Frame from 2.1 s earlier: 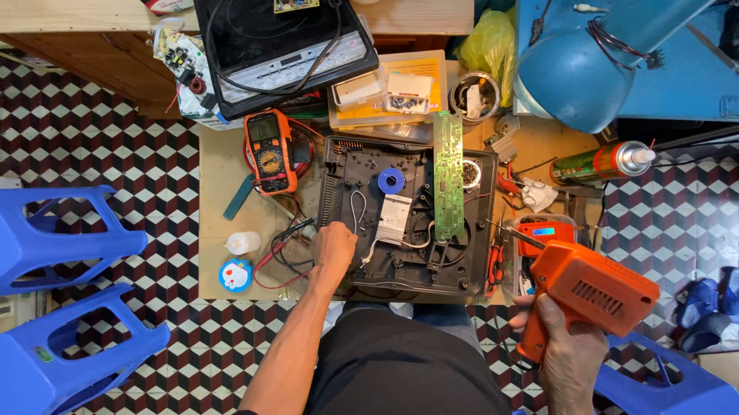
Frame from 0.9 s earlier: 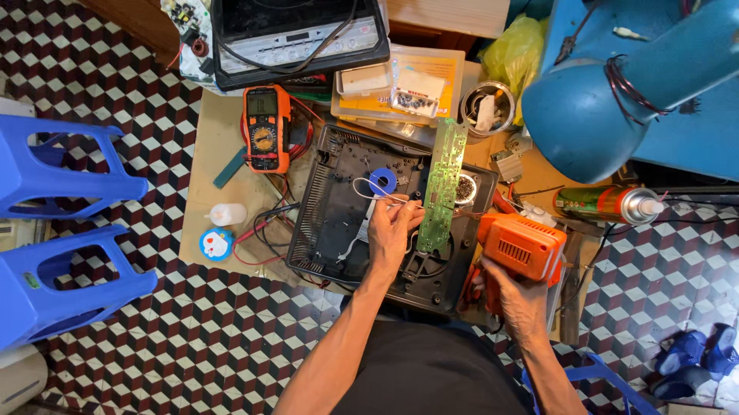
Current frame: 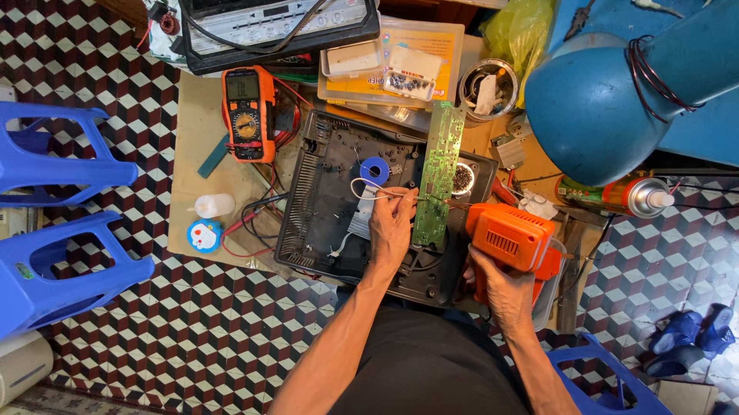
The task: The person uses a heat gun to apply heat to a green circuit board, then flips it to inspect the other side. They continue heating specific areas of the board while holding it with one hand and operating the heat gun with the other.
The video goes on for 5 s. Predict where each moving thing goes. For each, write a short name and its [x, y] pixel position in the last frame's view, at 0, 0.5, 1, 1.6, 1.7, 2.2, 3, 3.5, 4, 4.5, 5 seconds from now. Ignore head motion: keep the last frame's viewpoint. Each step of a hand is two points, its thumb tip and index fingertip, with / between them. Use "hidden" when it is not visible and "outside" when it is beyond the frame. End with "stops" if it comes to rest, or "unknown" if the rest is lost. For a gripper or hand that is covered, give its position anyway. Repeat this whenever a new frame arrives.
orange soldering gun with black cord: [508, 240] [506, 238] [504, 237] [504, 236] [503, 236] [503, 236] [503, 234] [499, 235] [502, 239] [533, 227] [528, 226]
looped white wire: [371, 191] [375, 194] [377, 191] [378, 191] [379, 191] [378, 191] [385, 192] [390, 199] [405, 193] [413, 190] [403, 196]
left hand: [408, 195]/[406, 193] [413, 194]/[408, 192] [413, 193]/[409, 194] [415, 194]/[409, 196] [415, 195]/[410, 196] [414, 195]/[409, 196] [417, 197]/[412, 195] [420, 199]/[414, 196] [424, 197]/[420, 190] [426, 198]/[423, 190] [419, 200]/[421, 189]
right hand: [474, 252]/[477, 250] [472, 252]/[476, 248] [472, 250]/[474, 247] [471, 248]/[474, 248] [470, 249]/[473, 247] [471, 247]/[473, 246] [469, 246]/[473, 246] [466, 252]/[472, 244] [468, 254]/[473, 250] [496, 237]/[501, 231] [493, 237]/[501, 230]

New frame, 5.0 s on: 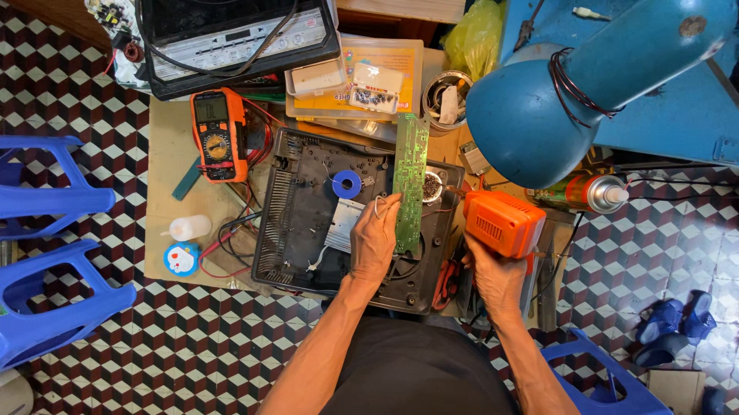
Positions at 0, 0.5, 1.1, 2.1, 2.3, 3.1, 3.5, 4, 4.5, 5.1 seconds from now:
orange soldering gun with black cord: [502, 225] [498, 239] [474, 240] [468, 235] [468, 235] [470, 236] [469, 237] [469, 237] [471, 236] [485, 241]
looped white wire: [379, 204] [374, 197] [371, 199] [370, 196] [370, 196] [376, 198] [381, 203] [382, 204] [386, 207] [399, 210]
right hand: [470, 238]/[477, 230] [467, 260]/[475, 243] [448, 265]/[452, 246] [441, 256]/[444, 248] [441, 256]/[445, 248] [441, 256]/[444, 248] [439, 254]/[446, 250] [440, 254]/[446, 250] [441, 254]/[448, 246] [452, 256]/[454, 249]

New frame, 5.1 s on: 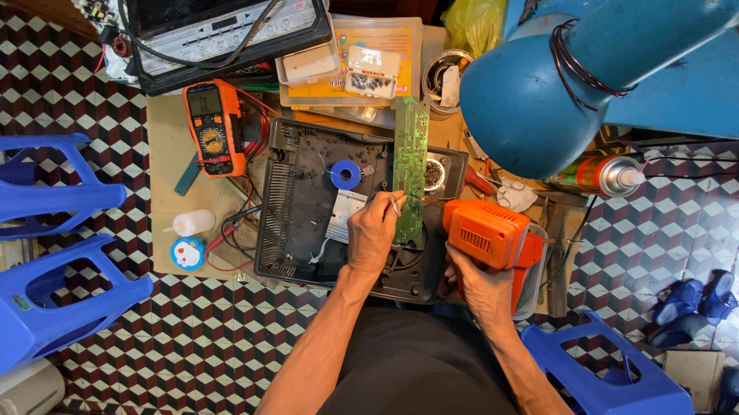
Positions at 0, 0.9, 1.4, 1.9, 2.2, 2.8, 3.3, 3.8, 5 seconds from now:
orange soldering gun with black cord: [485, 234] [505, 237] [503, 214] [502, 213] [483, 233] [472, 229] stops
looped white wire: [395, 205] [392, 203] [386, 202] [350, 200] [354, 201] [353, 200] [354, 200] [354, 201] [376, 209]
left hand: [400, 201]/[398, 194] [401, 200]/[399, 189] [397, 199]/[393, 194] [384, 197]/[380, 197] [386, 198]/[382, 198] [387, 198]/[386, 198] stops
right hand: [451, 251]/[453, 243] [469, 248]/[472, 238] [470, 227]/[476, 221] [468, 233]/[478, 224] [450, 252]/[454, 241] [442, 247]/[448, 244] stops

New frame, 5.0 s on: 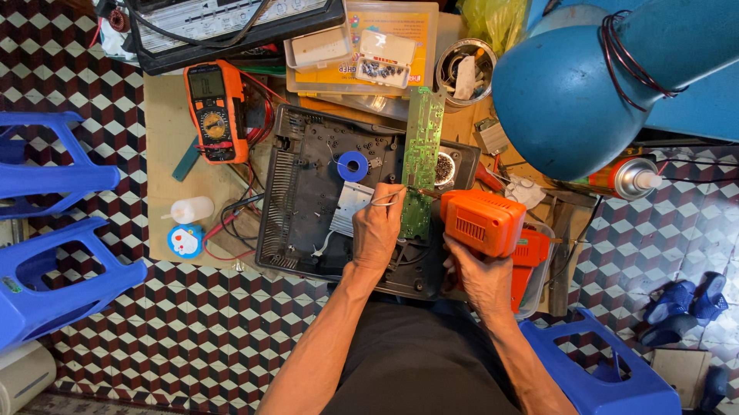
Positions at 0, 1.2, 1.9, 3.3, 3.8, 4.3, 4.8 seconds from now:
orange soldering gun with black cord: [480, 225] [511, 214] [519, 240] [482, 231] stops
looped white wire: [385, 201] [409, 189] [412, 190] [355, 200] [357, 199] [359, 197] [388, 201]
left hand: [401, 194]/[397, 190] [409, 190]/[405, 184] [413, 192]/[412, 182] [391, 195]/[386, 195] [392, 195]/[387, 194] [393, 194]/[387, 193] [403, 200]/[401, 194]
right hand: [449, 239]/[454, 236] [478, 237]/[488, 220] [478, 250]/[498, 233] [452, 252]/[453, 241] [449, 248]/[455, 246] stops

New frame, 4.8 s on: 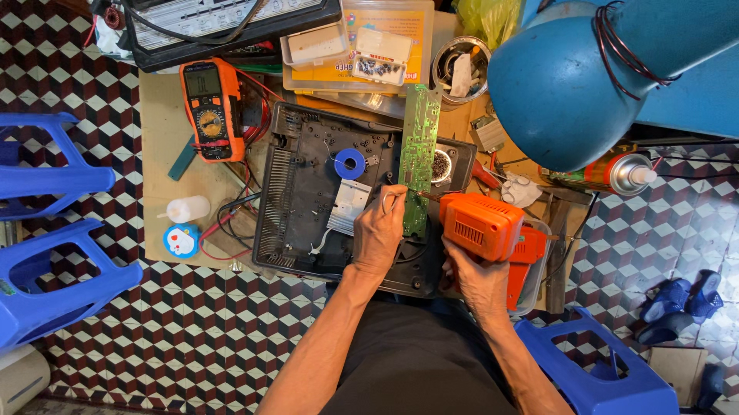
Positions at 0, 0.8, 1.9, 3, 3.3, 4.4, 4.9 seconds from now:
orange soldering gun with black cord: [479, 227] [514, 218] [501, 239] [475, 232] [475, 231] [476, 229] [502, 234]
looped white wire: [387, 199] [394, 199] [349, 195] [358, 200] [359, 200] [382, 202] [404, 208]
left hand: [402, 198]/[400, 192] [405, 198]/[407, 184] [380, 195]/[383, 184] [388, 198]/[390, 192] [389, 197]/[390, 192] [398, 198]/[396, 193] [409, 199]/[398, 199]
right hand: [447, 243]/[453, 240] [476, 231]/[485, 218] [462, 251]/[470, 240] [446, 250]/[451, 243] [444, 250]/[450, 243] [444, 247]/[450, 245] [464, 245]/[474, 235]

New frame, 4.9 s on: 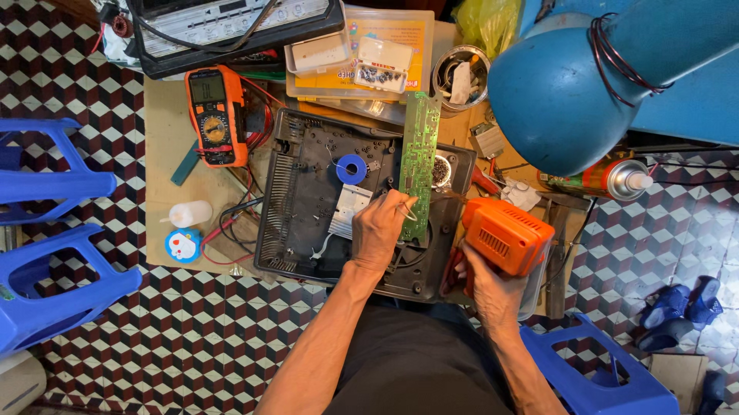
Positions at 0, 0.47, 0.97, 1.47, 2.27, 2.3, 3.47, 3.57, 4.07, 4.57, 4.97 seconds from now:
orange soldering gun with black cord: [505, 236] [514, 221] [537, 259] [547, 305] outside outside outside stops
long green circuit board: [418, 166] [418, 166] [418, 166] [418, 166] [418, 166] [418, 166] [418, 166] [418, 166] [417, 166] [454, 162] [484, 157]
looped white wire: [408, 211] [395, 204] [402, 207] [386, 206] [390, 192] [395, 192] [365, 189] [318, 170] [321, 179] [322, 186] [322, 186]
left hand: [412, 202]/[401, 201] [404, 199]/[404, 188] [414, 200]/[402, 200] [403, 203]/[408, 193] [405, 195]/[403, 184] [408, 192]/[405, 182] [397, 201]/[384, 200] [364, 187]/[352, 195] [331, 210]/[314, 215] [381, 218]/[383, 209] [452, 204]/[462, 193]
right hand: [467, 247]/[477, 237] [474, 233]/[486, 221] [496, 267]/[501, 255] [523, 304]/[507, 308] outside/[710, 207] outside/[711, 201] [428, 235]/[449, 224] [407, 227]/[434, 215] [373, 207]/[429, 190] [414, 223]/[474, 208] [459, 218]/[522, 198]

